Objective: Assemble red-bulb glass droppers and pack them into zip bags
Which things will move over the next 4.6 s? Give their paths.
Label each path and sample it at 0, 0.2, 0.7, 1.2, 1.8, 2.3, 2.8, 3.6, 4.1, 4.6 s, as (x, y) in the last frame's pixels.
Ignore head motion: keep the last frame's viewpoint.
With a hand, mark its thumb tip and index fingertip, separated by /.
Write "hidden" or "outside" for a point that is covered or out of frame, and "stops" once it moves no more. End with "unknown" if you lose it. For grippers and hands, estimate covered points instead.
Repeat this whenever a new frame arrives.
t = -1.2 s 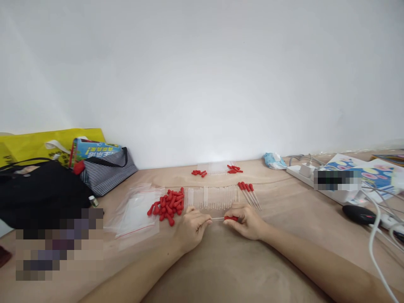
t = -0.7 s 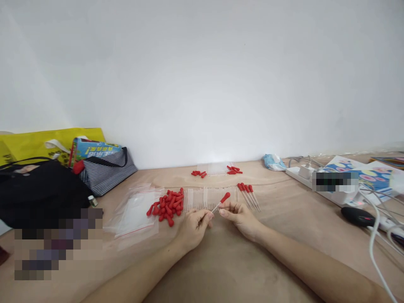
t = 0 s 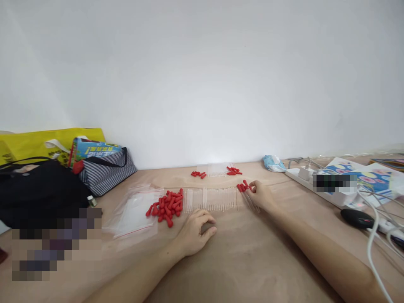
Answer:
red rubber bulb: hidden hidden hidden hidden (174, 199) (193, 199) (209, 215) (209, 212) (209, 220) (210, 227)
clear glass dropper tube: hidden hidden hidden hidden (232, 196) (228, 203) (225, 208) (221, 211) (221, 220) (221, 225)
left hand: (214, 229)/(217, 228) (214, 230)/(216, 227) (212, 225)/(213, 225) (183, 190)/(184, 193) (176, 202)/(174, 210) (190, 201)/(189, 208) (207, 218)/(209, 211) (208, 215)/(213, 216) (212, 221)/(214, 224) (215, 227)/(216, 233)
right hand: (247, 189)/(249, 188) (247, 191)/(248, 189) (236, 197)/(240, 202) (239, 198)/(240, 199) (233, 199)/(234, 202) (233, 208)/(233, 212) (232, 211)/(230, 214) (228, 215)/(220, 214) (228, 223)/(224, 228) (226, 226)/(226, 234)

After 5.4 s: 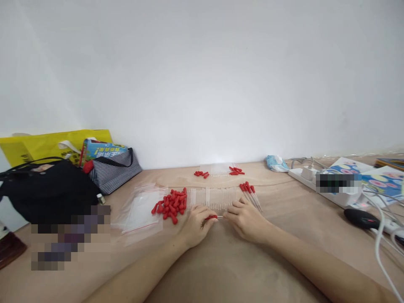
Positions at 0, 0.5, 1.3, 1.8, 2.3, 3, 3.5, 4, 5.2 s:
red rubber bulb: (212, 217) (240, 183) stops
clear glass dropper tube: (222, 216) (245, 194) hidden hidden hidden (244, 197) stops
red rubber bulb: hidden hidden hidden hidden (178, 193) (215, 216) (213, 214) (214, 215) (214, 226)
clear glass dropper tube: hidden hidden hidden hidden (235, 189) (229, 209) (227, 214) (225, 215) (226, 225)
left hand: (216, 218)/(218, 221) (210, 219)/(213, 214) (211, 220)/(212, 221) (182, 194)/(177, 199) (178, 194)/(173, 197) (216, 217)/(221, 221) (217, 216)/(218, 219) (216, 217)/(220, 219) (219, 227)/(221, 232)
right hand: (228, 220)/(226, 223) (243, 190)/(243, 189) (237, 193)/(239, 193) (235, 192)/(238, 192) (236, 185)/(239, 189) (236, 214)/(232, 215) (233, 219)/(228, 219) (232, 219)/(225, 219) (231, 223)/(226, 228)

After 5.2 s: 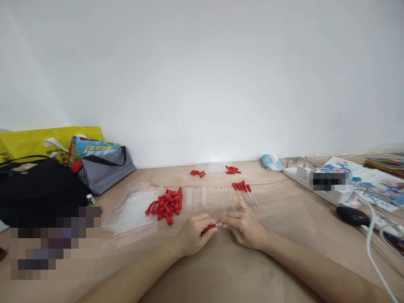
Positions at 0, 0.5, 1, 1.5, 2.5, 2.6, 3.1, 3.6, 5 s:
red rubber bulb: (210, 227) (209, 223) (207, 222) (235, 185) hidden hidden hidden hidden hidden
clear glass dropper tube: (222, 226) (221, 222) (220, 221) (240, 196) hidden hidden hidden hidden hidden
red rubber bulb: hidden hidden hidden hidden hidden hidden (179, 199) (190, 202) (209, 215)
clear glass dropper tube: hidden hidden hidden hidden hidden (228, 191) (226, 196) (229, 202) (221, 215)
left hand: (215, 228)/(217, 234) (213, 224)/(216, 228) (210, 225)/(213, 217) (208, 225)/(208, 225) (207, 226)/(208, 227) (207, 226)/(208, 228) (184, 205)/(180, 205) (188, 204)/(190, 202) (211, 217)/(216, 217)
right hand: (227, 223)/(222, 229) (225, 221)/(221, 225) (227, 222)/(223, 223) (243, 191)/(243, 190) (233, 193)/(233, 193) (233, 193)/(232, 193) (228, 199)/(231, 203) (233, 206)/(233, 208) (228, 218)/(222, 220)

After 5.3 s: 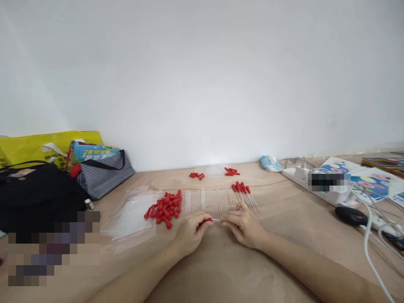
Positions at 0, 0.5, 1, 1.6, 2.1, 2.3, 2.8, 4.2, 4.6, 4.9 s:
red rubber bulb: (208, 220) (208, 227) (208, 228) (205, 224) (235, 182) (235, 184) (235, 186) hidden hidden hidden
clear glass dropper tube: (219, 220) (220, 225) (220, 226) (218, 223) (240, 193) (240, 193) (241, 195) hidden hidden hidden
clear glass dropper tube: hidden hidden hidden hidden hidden hidden hidden (227, 202) (223, 215) (221, 218)
left hand: (211, 221)/(214, 225) (213, 228)/(215, 234) (214, 229)/(215, 236) (209, 224)/(210, 231) (208, 229)/(209, 226) (208, 229)/(210, 226) (208, 229)/(209, 227) (176, 206)/(176, 201) (206, 220)/(209, 222) (211, 224)/(212, 225)
right hand: (226, 223)/(220, 225) (227, 224)/(224, 230) (223, 226)/(217, 230) (224, 225)/(218, 224) (241, 193)/(240, 190) (239, 193)/(239, 191) (240, 194)/(242, 194) (234, 205)/(232, 208) (232, 217)/(223, 215) (229, 219)/(219, 216)

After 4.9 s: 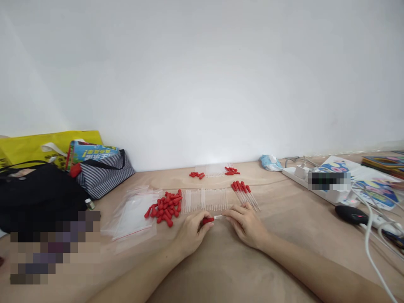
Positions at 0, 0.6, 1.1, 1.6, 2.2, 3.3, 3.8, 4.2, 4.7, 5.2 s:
red rubber bulb: (208, 220) (207, 221) (210, 227) (210, 229) (208, 227) (230, 187) (226, 188) stops
clear glass dropper tube: (221, 217) (219, 221) (221, 226) (221, 228) (219, 226) (234, 197) hidden hidden hidden (232, 200)
red rubber bulb: hidden hidden hidden hidden hidden hidden hidden (176, 197) (192, 197) (210, 225)
clear glass dropper tube: hidden hidden hidden hidden hidden hidden hidden hidden (227, 199) (225, 214)
left hand: (211, 223)/(212, 224) (212, 222)/(214, 227) (213, 227)/(214, 232) (216, 230)/(215, 235) (213, 226)/(214, 233) (210, 231)/(211, 231) (211, 233)/(212, 232) (179, 198)/(178, 197) (189, 201)/(189, 201) (213, 229)/(218, 224)
right hand: (230, 218)/(220, 216) (227, 223)/(217, 222) (228, 226)/(228, 233) (227, 227)/(225, 234) (223, 227)/(221, 228) (232, 196)/(232, 196) (228, 192)/(229, 196) (226, 193)/(229, 197) (229, 192)/(231, 196) (232, 217)/(228, 221)

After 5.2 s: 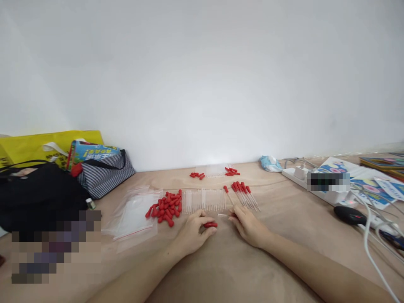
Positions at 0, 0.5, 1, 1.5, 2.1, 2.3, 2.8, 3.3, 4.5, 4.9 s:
red rubber bulb: (211, 225) (210, 215) (210, 219) (211, 227) (210, 227) (211, 227) (209, 223) (222, 195) (227, 188) (227, 187)
clear glass dropper tube: (225, 215) (223, 215) (221, 219) (222, 225) (221, 225) (221, 225) (222, 223) (231, 205) (231, 197) hidden
left hand: (214, 229)/(218, 224) (212, 217)/(216, 217) (213, 219)/(216, 226) (216, 227)/(217, 233) (216, 227)/(216, 235) (217, 227)/(216, 235) (214, 227)/(214, 226) (208, 226)/(210, 215) (211, 228)/(201, 234) (210, 226)/(205, 232)
right hand: (232, 217)/(229, 221) (230, 219)/(221, 216) (228, 223)/(217, 219) (229, 226)/(226, 231) (226, 226)/(224, 231) (225, 226)/(223, 231) (226, 223)/(222, 227) (235, 208)/(231, 205) (227, 194)/(229, 197) (229, 194)/(231, 198)

